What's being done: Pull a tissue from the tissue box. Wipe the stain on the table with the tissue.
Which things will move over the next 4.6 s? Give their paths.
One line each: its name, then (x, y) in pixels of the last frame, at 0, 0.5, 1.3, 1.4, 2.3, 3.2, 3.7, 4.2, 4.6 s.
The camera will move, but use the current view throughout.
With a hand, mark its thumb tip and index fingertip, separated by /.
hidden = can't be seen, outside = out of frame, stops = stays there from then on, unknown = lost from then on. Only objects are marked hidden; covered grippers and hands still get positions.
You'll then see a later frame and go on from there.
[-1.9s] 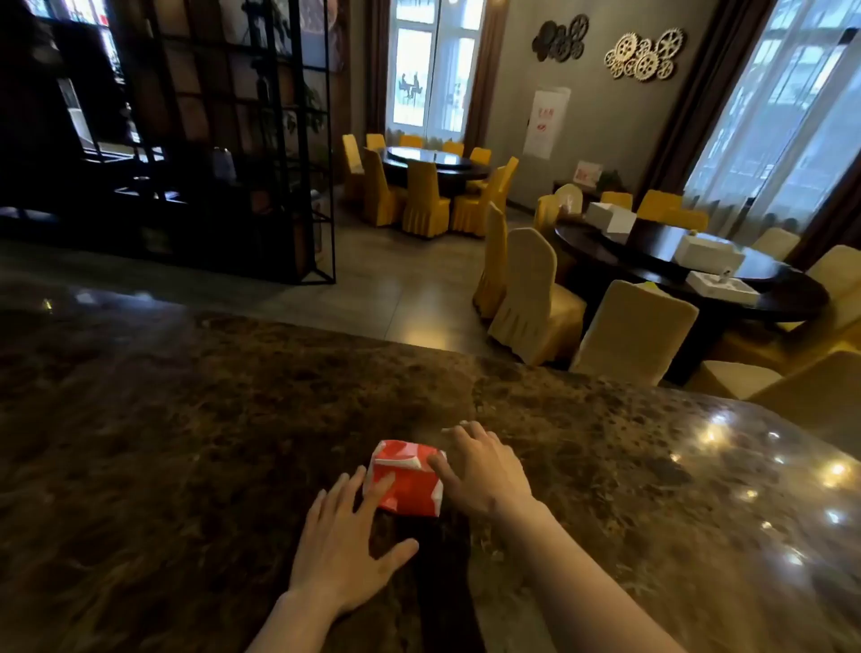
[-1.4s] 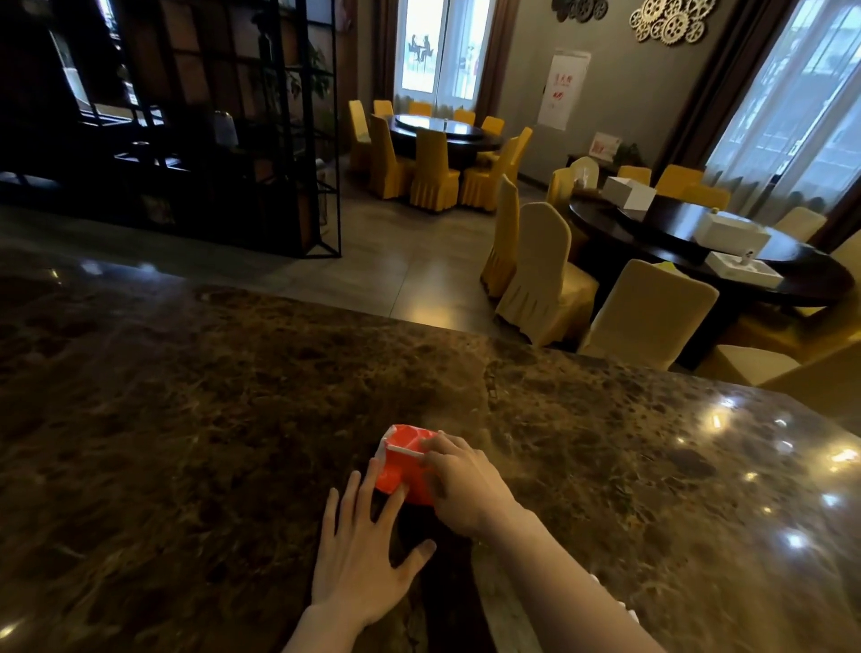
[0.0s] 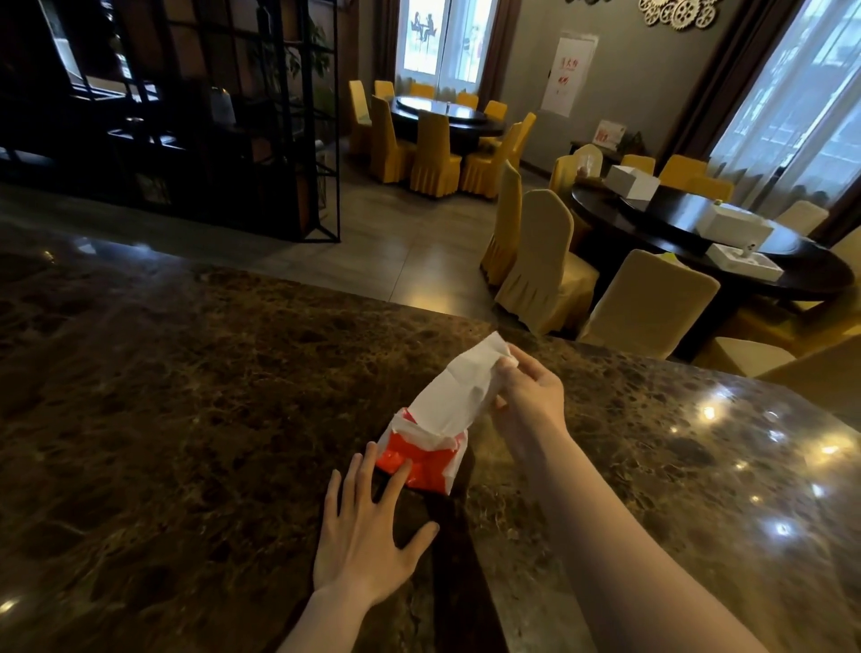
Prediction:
white paper tissue: (459, 388) (615, 467) (630, 597) (610, 585) (697, 592) (635, 560) (702, 568) (588, 549) (662, 562)
left hand: (435, 522)/(403, 453) (439, 526)/(406, 455) (537, 614)/(494, 505) (538, 615)/(494, 504) (544, 632)/(495, 505) stops
right hand: (503, 358)/(502, 345) (698, 439)/(696, 431) (602, 603)/(593, 556) (582, 603)/(577, 553) (655, 594)/(674, 555) (614, 585)/(605, 544) (723, 596)/(708, 574) (565, 586)/(557, 561) (630, 581)/(632, 531)

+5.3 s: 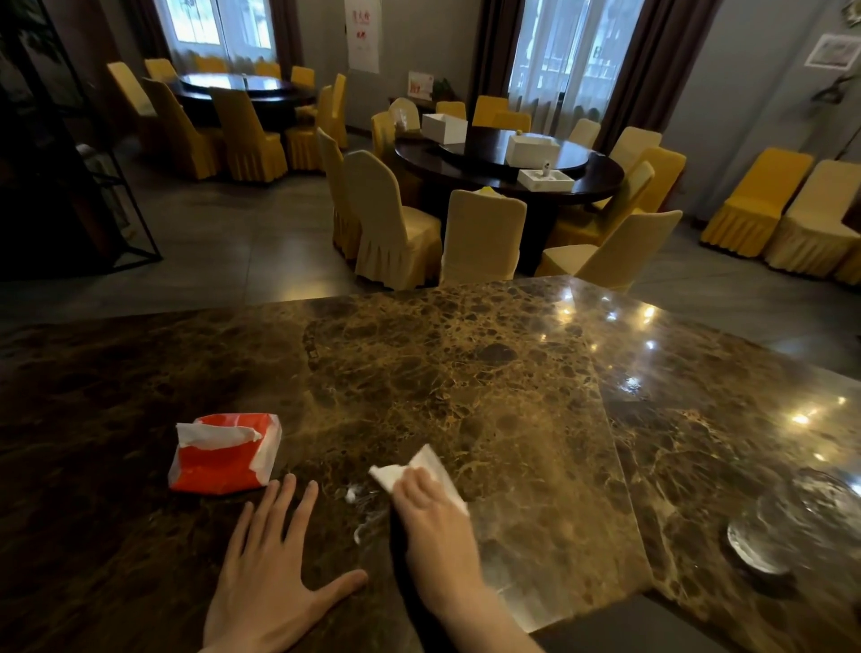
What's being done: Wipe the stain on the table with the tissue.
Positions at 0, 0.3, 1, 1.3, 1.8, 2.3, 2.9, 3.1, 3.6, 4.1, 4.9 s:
white paper tissue: (422, 475) (507, 443) (492, 458) (395, 484) (414, 469) (372, 450) (409, 468) (340, 500) (440, 448) (464, 439) (440, 447)
left hand: (365, 567)/(307, 471) (366, 571)/(305, 471) (351, 591)/(286, 477) (325, 596)/(252, 492) stops
right hand: (402, 516)/(392, 478) (504, 468)/(491, 432) (488, 505)/(473, 460) (381, 520)/(366, 470) (407, 497)/(395, 489) (382, 483)/(363, 476) (417, 501)/(395, 492) (328, 535)/(309, 517) (447, 475)/(433, 461) (478, 467)/(462, 458) (439, 481)/(430, 468)

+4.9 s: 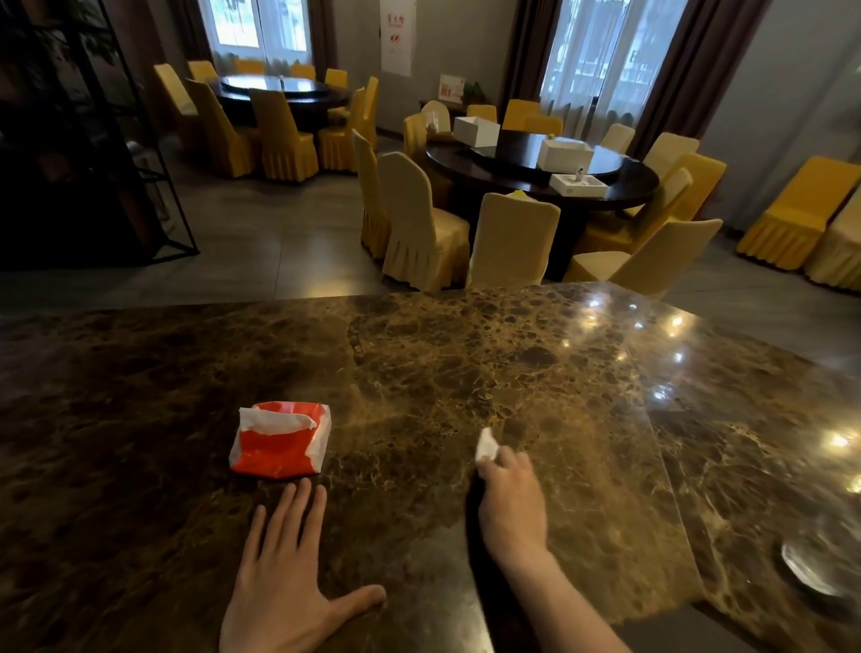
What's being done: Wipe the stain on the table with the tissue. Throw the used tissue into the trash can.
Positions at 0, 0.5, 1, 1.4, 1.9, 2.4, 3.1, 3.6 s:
white paper tissue: (487, 446) (518, 450) (381, 503) (470, 472) (433, 520) (443, 569) outside outside
left hand: (386, 584)/(314, 477) (390, 585)/(316, 478) (384, 586)/(315, 478) (387, 585)/(315, 477) (382, 581)/(317, 479) (365, 578)/(307, 490) (273, 640)/(221, 539) (274, 634)/(223, 546)
right hand: (486, 479)/(476, 466) (528, 467)/(520, 443) (390, 509)/(381, 506) (468, 481)/(459, 480) (449, 528)/(434, 530) (440, 548)/(432, 545) outside outside

